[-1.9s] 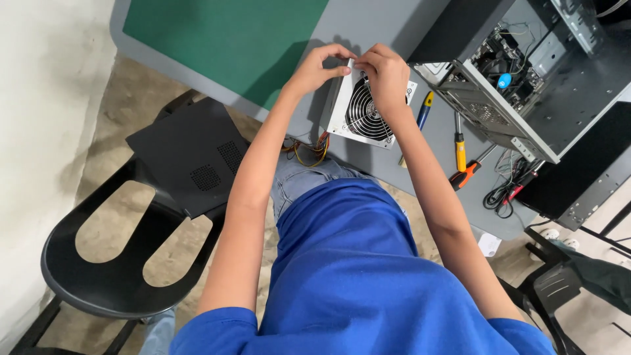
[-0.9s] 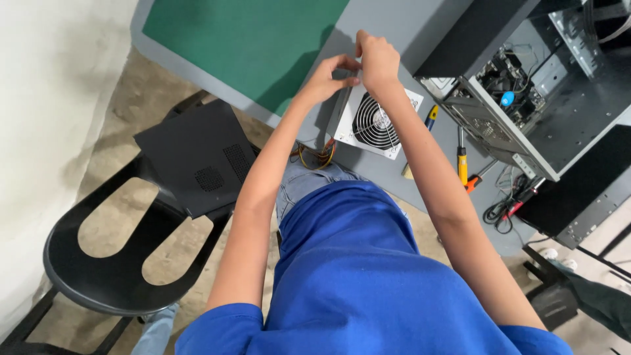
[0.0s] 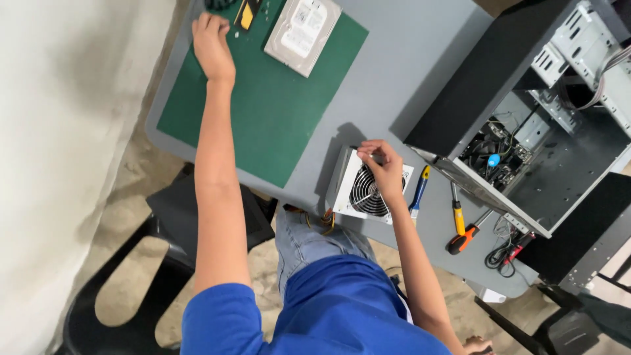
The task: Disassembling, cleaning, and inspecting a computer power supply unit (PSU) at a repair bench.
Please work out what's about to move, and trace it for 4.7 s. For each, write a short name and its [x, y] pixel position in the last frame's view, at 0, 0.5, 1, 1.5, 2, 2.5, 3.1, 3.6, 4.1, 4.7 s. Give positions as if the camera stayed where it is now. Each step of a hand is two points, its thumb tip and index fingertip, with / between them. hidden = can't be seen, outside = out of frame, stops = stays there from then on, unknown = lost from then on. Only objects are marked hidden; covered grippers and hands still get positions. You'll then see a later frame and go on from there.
left hand: [221, 21]/[227, 24] [292, 133]/[290, 132] [386, 220]/[386, 215] [387, 196]/[387, 192] [386, 203]/[387, 201] [393, 205]/[392, 205] [407, 179]/[405, 177] stops
right hand: [360, 151]/[362, 144] [407, 168]/[405, 166] [396, 227]/[396, 224] [403, 216]/[404, 214] [388, 221]/[392, 218] [385, 218]/[389, 216] [386, 219]/[394, 215] [396, 223]/[389, 221] [377, 238]/[373, 234] [398, 232]/[396, 235]

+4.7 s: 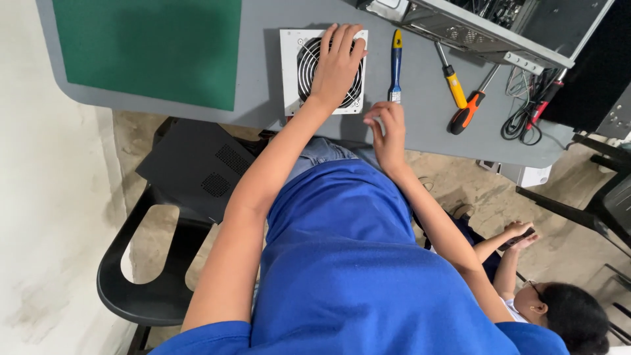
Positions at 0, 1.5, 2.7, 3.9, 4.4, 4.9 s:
left hand: [366, 47]/[359, 45] [368, 46]/[359, 44] [349, 40]/[349, 44] [258, 102]/[265, 102] [260, 108]/[262, 106] [281, 112]/[291, 114]
right hand: [366, 115]/[365, 120] [364, 111]/[360, 113] [371, 107]/[360, 94] [352, 108]/[362, 102] [349, 110]/[360, 104] [280, 131]/[280, 122]

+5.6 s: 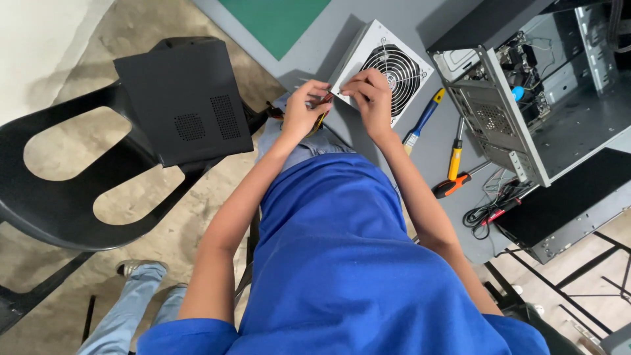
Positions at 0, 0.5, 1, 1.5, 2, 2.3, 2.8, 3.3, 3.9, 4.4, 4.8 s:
silver power supply unit with fan grille: [384, 73] [384, 73] [384, 73] [384, 73] [384, 73] [384, 73] [384, 73] [384, 73] [380, 77] [382, 60] [387, 39]
yellow-handled screwdriver: [456, 154] [456, 154] [456, 154] [456, 154] [456, 154] [456, 154] [456, 154] [456, 154] [441, 160] [448, 145] [420, 130]
left hand: [332, 104]/[329, 87] [332, 103]/[327, 86] [332, 102]/[330, 91] [333, 102]/[324, 92] [339, 101]/[328, 90] [341, 100]/[330, 89] [334, 93]/[332, 88] [349, 94]/[344, 61] [335, 108]/[394, 50] [343, 107]/[380, 35] [384, 98]/[366, 26]
right hand: [344, 84]/[343, 89] [337, 91]/[340, 97] [348, 97]/[338, 72] [323, 94]/[327, 93] [335, 90]/[341, 96] [337, 95]/[339, 101] [339, 93]/[338, 95] [436, 158]/[458, 154] [431, 167]/[441, 163] [437, 152]/[449, 143] [415, 137]/[427, 124]

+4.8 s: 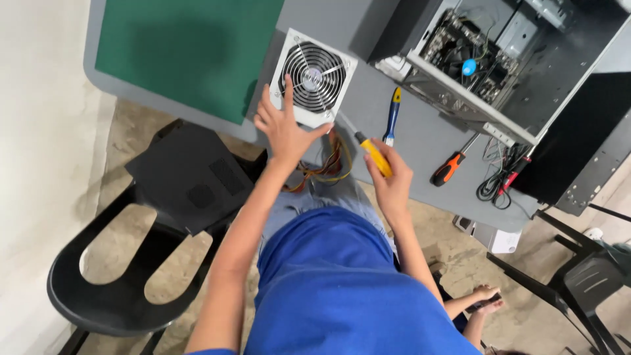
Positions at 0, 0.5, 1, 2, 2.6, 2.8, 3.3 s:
silver power supply unit with fan grille: [312, 79] [312, 86] [308, 87] [308, 93] stops
yellow-handled screwdriver: [369, 148] [368, 160] [357, 156] [350, 133] hidden hidden hidden
left hand: [334, 126]/[288, 77] [340, 135]/[288, 88] [343, 135]/[287, 89] [353, 149]/[345, 130] [343, 145]/[343, 118] [347, 136]/[340, 133] [344, 139]/[340, 122]
right hand: [367, 155]/[374, 140] [369, 166]/[370, 154] [361, 159]/[358, 149] [352, 129]/[371, 129] [343, 127]/[358, 129] [348, 126]/[360, 122] [341, 121]/[356, 127]

